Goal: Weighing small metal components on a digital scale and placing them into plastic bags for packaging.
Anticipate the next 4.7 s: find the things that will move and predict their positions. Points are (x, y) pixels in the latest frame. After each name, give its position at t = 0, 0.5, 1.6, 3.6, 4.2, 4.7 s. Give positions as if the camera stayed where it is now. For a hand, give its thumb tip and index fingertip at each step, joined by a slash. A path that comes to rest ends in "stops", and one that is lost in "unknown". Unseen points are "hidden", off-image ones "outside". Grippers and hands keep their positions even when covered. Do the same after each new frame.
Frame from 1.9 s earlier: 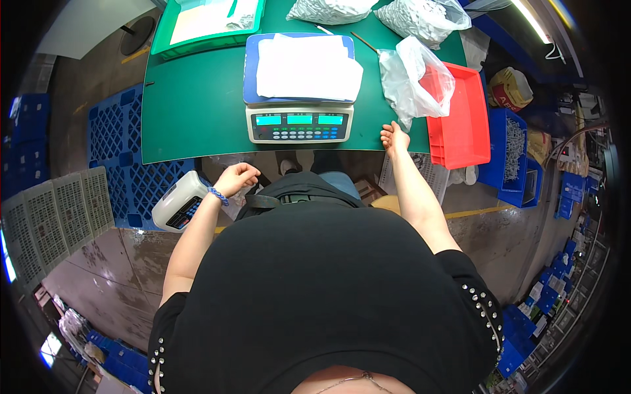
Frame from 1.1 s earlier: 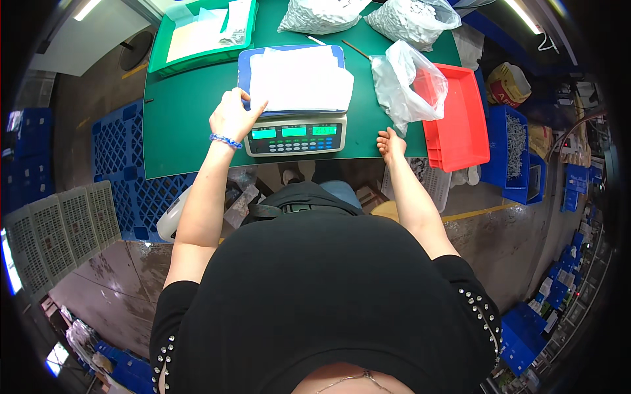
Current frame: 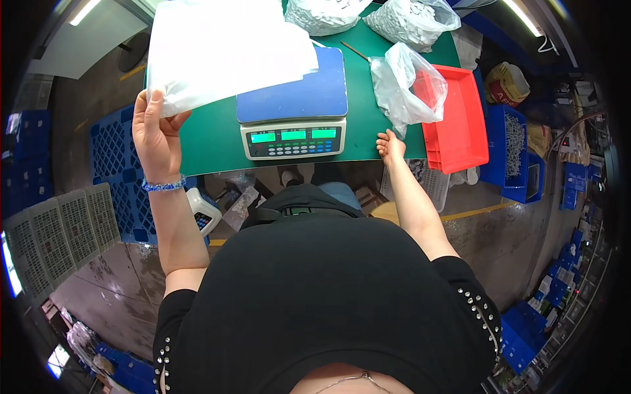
flat empty clear plastic bag: (227, 51) (197, 66) (241, 56) (292, 79) stops
left hand: (160, 93)/(165, 86) (140, 112)/(144, 104) (181, 83)/(185, 79) (202, 137)/(205, 139) (203, 144)/(206, 146) (203, 144)/(206, 146)

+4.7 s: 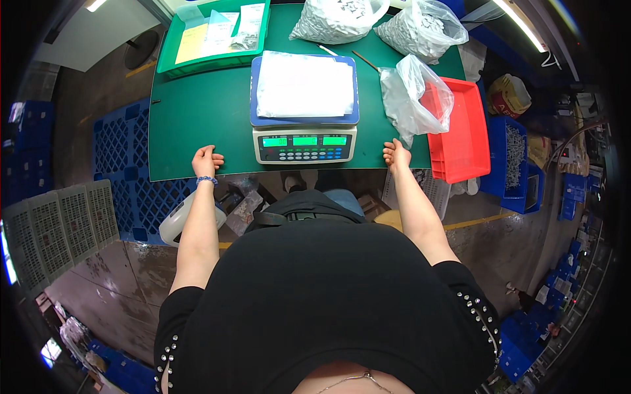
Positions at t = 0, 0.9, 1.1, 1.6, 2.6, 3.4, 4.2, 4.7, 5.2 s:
flat empty clear plastic bag: (306, 85) (306, 85) (306, 85) (306, 85) (306, 85) (310, 81) (182, 124) stops
plastic bag with a few metal parts: (415, 98) (415, 98) (415, 98) (415, 98) (415, 98) (415, 98) (421, 77) (334, 48) (316, 69)
left hand: (211, 146)/(214, 148) (212, 132)/(213, 136) (236, 102)/(229, 100) (255, 95)/(241, 92) (253, 100)/(243, 98) (271, 82)/(263, 84) (171, 157)/(175, 158) (177, 170)/(176, 172) (198, 158)/(195, 154)

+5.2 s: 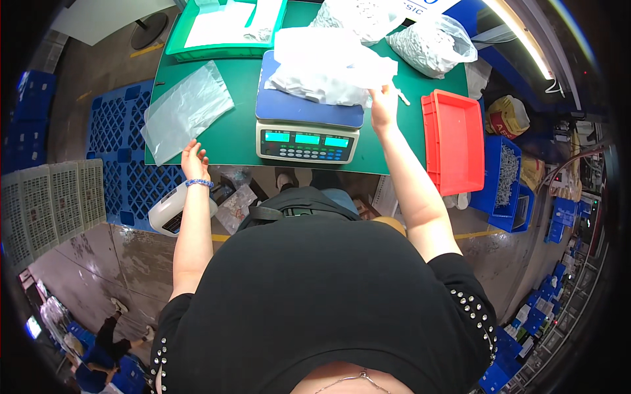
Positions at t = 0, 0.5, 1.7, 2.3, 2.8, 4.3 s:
left hand: (197, 145)/(194, 141) (223, 140)/(223, 136) (225, 149)/(226, 145) (237, 149)/(236, 146) stops
right hand: (368, 83)/(366, 73) (336, 175)/(323, 156) (322, 176)/(315, 164) outside outside (318, 176)/(312, 159)

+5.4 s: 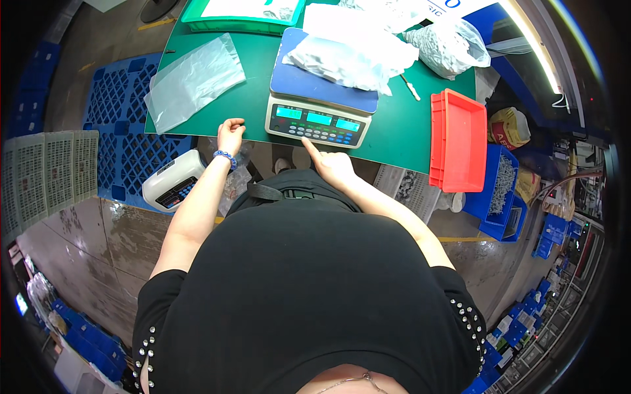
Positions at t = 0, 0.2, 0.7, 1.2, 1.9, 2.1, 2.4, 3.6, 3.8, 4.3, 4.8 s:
right hand: (319, 161)/(307, 138) (313, 158)/(296, 135) (314, 156)/(294, 132) (335, 157)/(335, 134) (327, 168)/(323, 153) (324, 171)/(322, 165) (323, 173)/(322, 167) (402, 12)/(402, 11) (401, 13)/(402, 10) (399, 34)/(399, 14) (443, 78)/(437, 72)

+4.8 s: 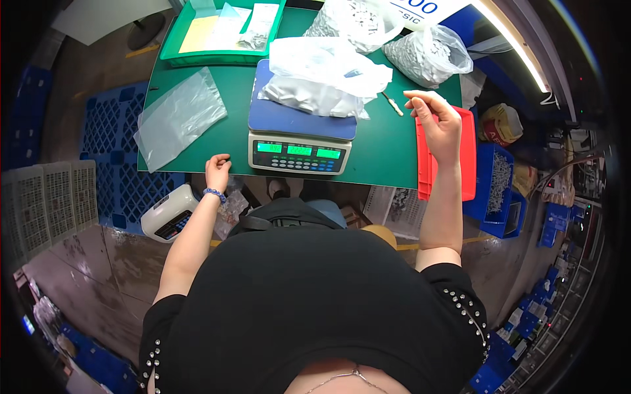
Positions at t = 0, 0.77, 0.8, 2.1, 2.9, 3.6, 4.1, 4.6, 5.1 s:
plastic bag with a few metal parts: (321, 79) (321, 79) (321, 79) (321, 79) (321, 79) (395, 87) (471, 138) (461, 147) (461, 147)
left hand: (229, 163)/(227, 157) (227, 166)/(225, 161) (227, 166)/(225, 161) (230, 163)/(228, 158) (225, 158)/(224, 153) (217, 135)/(218, 129) (220, 118)/(222, 112) (235, 56)/(237, 50) (337, 3)/(324, 4)
right hand: (416, 101)/(410, 95) (367, 27)/(365, 22) (366, 26)/(364, 22) (428, 104)/(421, 99) (395, 111)/(398, 97) (452, 84)/(451, 77) (484, 143)/(487, 138) (419, 95)/(421, 83) (382, 19)/(385, 20)

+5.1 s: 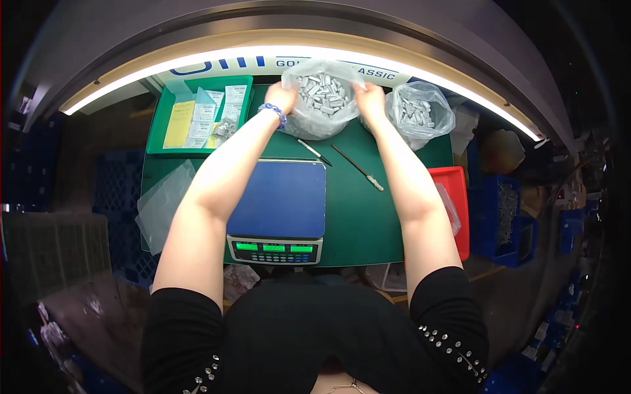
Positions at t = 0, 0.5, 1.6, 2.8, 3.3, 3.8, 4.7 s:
plastic bag with a few metal parts: (450, 210) (450, 210) (450, 210) (438, 216) (439, 234) (381, 238) (361, 240)
large plastic bag full of metal parts: (320, 99) (313, 126) (268, 202) stops
left hand: (298, 82)/(288, 82) (237, 75)/(248, 62) (172, 239)/(177, 228) (206, 258)/(210, 253) (256, 303)/(262, 295) (329, 299)/(337, 291) (366, 234)/(364, 220)
right hand: (350, 88)/(355, 87) (411, 105)/(403, 100) (351, 257)/(345, 255) (442, 236)/(445, 228) (480, 239)/(483, 229) (418, 258)/(408, 251) (393, 243)/(391, 237)

